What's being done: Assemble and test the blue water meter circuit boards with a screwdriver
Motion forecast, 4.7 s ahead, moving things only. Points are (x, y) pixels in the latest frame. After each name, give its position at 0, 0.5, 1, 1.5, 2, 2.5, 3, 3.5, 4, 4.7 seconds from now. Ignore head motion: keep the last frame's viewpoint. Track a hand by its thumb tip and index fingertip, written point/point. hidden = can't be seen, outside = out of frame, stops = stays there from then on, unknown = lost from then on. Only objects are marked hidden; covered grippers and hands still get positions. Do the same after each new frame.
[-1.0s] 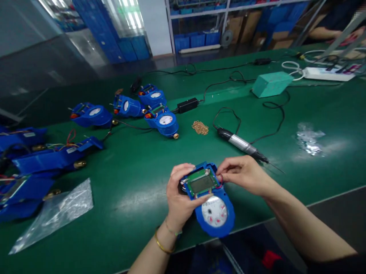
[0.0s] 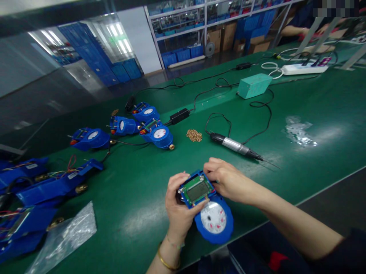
LCD circuit board in blue tray: (197, 190) (198, 190) (200, 192) (203, 188) (206, 184) (204, 184) (204, 186) (205, 188) stops
left hand: (209, 198)/(188, 180) (209, 198)/(189, 180) (210, 201)/(191, 180) (211, 197)/(197, 176) (215, 193)/(200, 174) (215, 195)/(198, 175) (213, 197)/(197, 177) (217, 198)/(200, 179) (209, 205)/(199, 178) (207, 216)/(195, 180)
right hand: (210, 181)/(214, 190) (213, 183)/(211, 192) (217, 194)/(206, 193) (219, 193)/(208, 190) (220, 191)/(213, 197) (219, 192)/(209, 183) (223, 192)/(219, 183) (222, 196)/(215, 181) (220, 195)/(217, 176) (211, 195)/(209, 171)

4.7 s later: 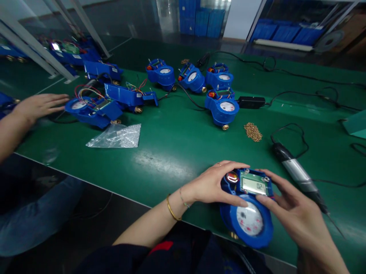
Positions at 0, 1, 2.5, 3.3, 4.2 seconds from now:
blue water meter: (248, 211) (248, 205) (241, 172) (244, 197) (244, 201)
LCD circuit board in blue tray: (254, 184) (254, 181) (244, 173) (252, 180) (253, 183)
left hand: (248, 207)/(256, 169) (256, 198)/(255, 171) (242, 180)/(242, 167) (252, 196)/(248, 161) (251, 198)/(244, 167)
right hand: (257, 193)/(261, 172) (305, 169)/(299, 164) (256, 134)/(259, 135) (249, 158)/(253, 163) (234, 165)/(245, 168)

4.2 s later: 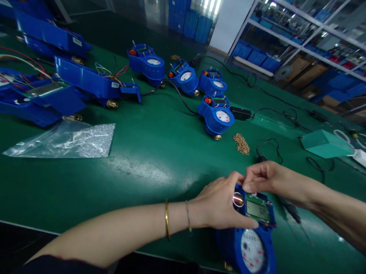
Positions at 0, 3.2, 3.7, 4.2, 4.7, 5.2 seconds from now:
blue water meter: (250, 234) (249, 235) (249, 235) (245, 223) (247, 219) (244, 225)
electric screwdriver: (283, 199) hidden hidden (337, 156) (318, 145) (312, 161)
left hand: (260, 231)/(245, 188) (261, 231)/(249, 192) (261, 231)/(249, 190) (259, 235)/(248, 191) (246, 170)/(247, 179) (229, 172)/(227, 167)

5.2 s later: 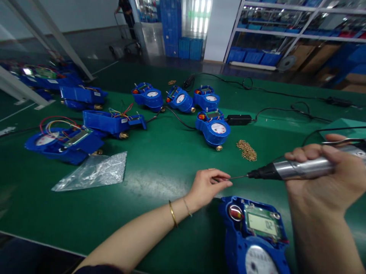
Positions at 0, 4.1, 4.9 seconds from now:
blue water meter: (64, 144) (48, 162) hidden
left hand: (233, 185)/(230, 178) (20, 129)/(22, 127) unknown

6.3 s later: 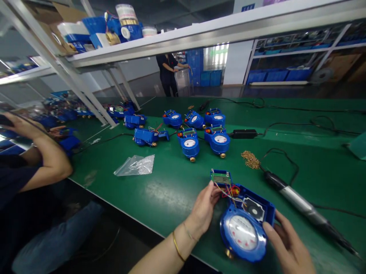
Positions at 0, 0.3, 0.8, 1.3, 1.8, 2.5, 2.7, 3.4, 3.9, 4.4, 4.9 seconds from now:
LCD circuit board in blue tray: (221, 179) (226, 174) (242, 178) (251, 181) (252, 182) (257, 184) stops
left hand: (213, 182)/(224, 187) (222, 173)/(230, 177) (234, 176)/(242, 177) (237, 189)/(228, 178) (233, 186)/(234, 191) (248, 189)/(239, 190) (250, 188)/(239, 191) (251, 192)/(238, 196) (244, 193)/(243, 196) (245, 190)/(240, 194) (244, 189)/(240, 195)
right hand: (265, 223)/(268, 209) (270, 219)/(271, 205) (242, 188)/(251, 158) (247, 183)/(253, 164) (248, 186)/(257, 167) (253, 188)/(262, 169) (252, 189)/(262, 169) (253, 191)/(260, 171) stops

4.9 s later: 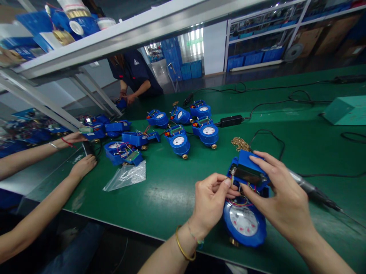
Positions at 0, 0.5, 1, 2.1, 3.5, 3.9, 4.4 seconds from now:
LCD circuit board in blue tray: (249, 172) (250, 173) (249, 175) (244, 173) (237, 171) (242, 174) (240, 173)
left hand: (236, 179)/(234, 185) (233, 182)/(241, 193) (235, 184)/(238, 200) (237, 186)/(232, 156) (237, 185)/(228, 164) (243, 189)/(235, 163) (241, 190)/(236, 164)
right hand: (246, 179)/(250, 158) (248, 179)/(253, 158) (245, 181)/(250, 159) (242, 182)/(239, 161) (252, 201)/(245, 198) (254, 193)/(252, 191) (251, 190)/(253, 184)

